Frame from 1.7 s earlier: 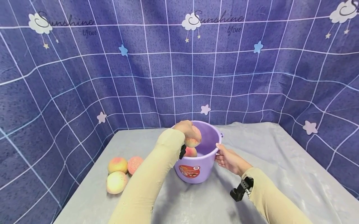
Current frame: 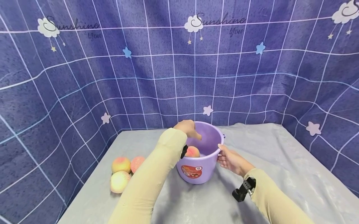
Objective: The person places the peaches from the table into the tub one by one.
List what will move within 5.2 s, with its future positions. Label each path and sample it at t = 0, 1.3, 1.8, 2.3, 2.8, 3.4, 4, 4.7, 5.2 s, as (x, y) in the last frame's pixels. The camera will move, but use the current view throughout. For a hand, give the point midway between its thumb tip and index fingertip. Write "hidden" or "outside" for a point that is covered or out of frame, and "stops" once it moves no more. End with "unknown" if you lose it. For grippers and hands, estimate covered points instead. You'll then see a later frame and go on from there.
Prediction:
pale cream peach: (120, 182) (120, 182) (120, 182) (120, 182) (120, 182) (122, 182) (124, 180) (127, 178) (127, 179)
left hand: (194, 137) (164, 138) (150, 151) (137, 164) (123, 175) (121, 178) (125, 175) (127, 176) (128, 178)

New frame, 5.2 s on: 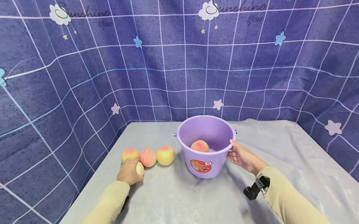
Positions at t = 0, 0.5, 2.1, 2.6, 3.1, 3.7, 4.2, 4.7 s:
pale cream peach: (136, 170) (134, 169) (143, 140) (144, 136) (158, 131) (174, 127) (184, 126) (193, 125)
left hand: (136, 169) (132, 168) (143, 136) (145, 132) (158, 128) (173, 124) (183, 123) (192, 122)

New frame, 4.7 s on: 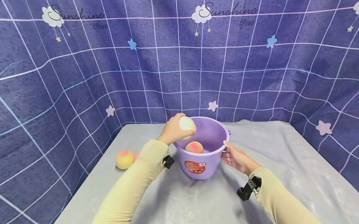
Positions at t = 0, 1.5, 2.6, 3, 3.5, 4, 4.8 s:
pale cream peach: (186, 126) (194, 134) (196, 131) (198, 132) (200, 130) stops
left hand: (186, 123) (195, 135) (196, 130) (197, 134) (198, 130) (200, 126) (201, 127)

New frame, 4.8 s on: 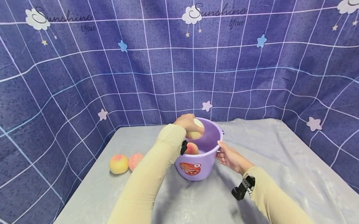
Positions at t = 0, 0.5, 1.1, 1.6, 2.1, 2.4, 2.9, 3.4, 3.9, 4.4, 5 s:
pale cream peach: (196, 129) (194, 132) (194, 133) (194, 133) (196, 134) (197, 134) (201, 153) stops
left hand: (195, 128) (193, 133) (192, 134) (193, 135) (194, 135) (195, 134) (202, 130) (195, 131) (171, 134) (151, 143) (153, 159)

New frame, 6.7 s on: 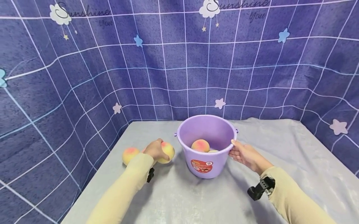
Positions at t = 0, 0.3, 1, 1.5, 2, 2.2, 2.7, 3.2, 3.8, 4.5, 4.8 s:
yellow peach with pink tip: (166, 152) (165, 151) (164, 148) (157, 145) (157, 142) (157, 140) (158, 138) (160, 134) (165, 129) (176, 125) (182, 124)
left hand: (162, 152) (161, 151) (160, 148) (153, 144) (152, 141) (153, 138) (153, 135) (155, 131) (160, 126) (171, 122) (177, 121)

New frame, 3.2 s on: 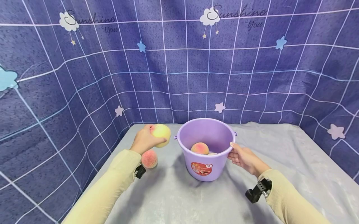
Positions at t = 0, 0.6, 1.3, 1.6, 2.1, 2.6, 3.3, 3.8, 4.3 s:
yellow peach with pink tip: (161, 135) (165, 131) (177, 127) (182, 126) (190, 124) (197, 123) (207, 121) (203, 130) (200, 129)
left hand: (156, 133) (160, 128) (172, 125) (177, 123) (185, 121) (193, 120) (203, 119) (200, 129) (200, 128)

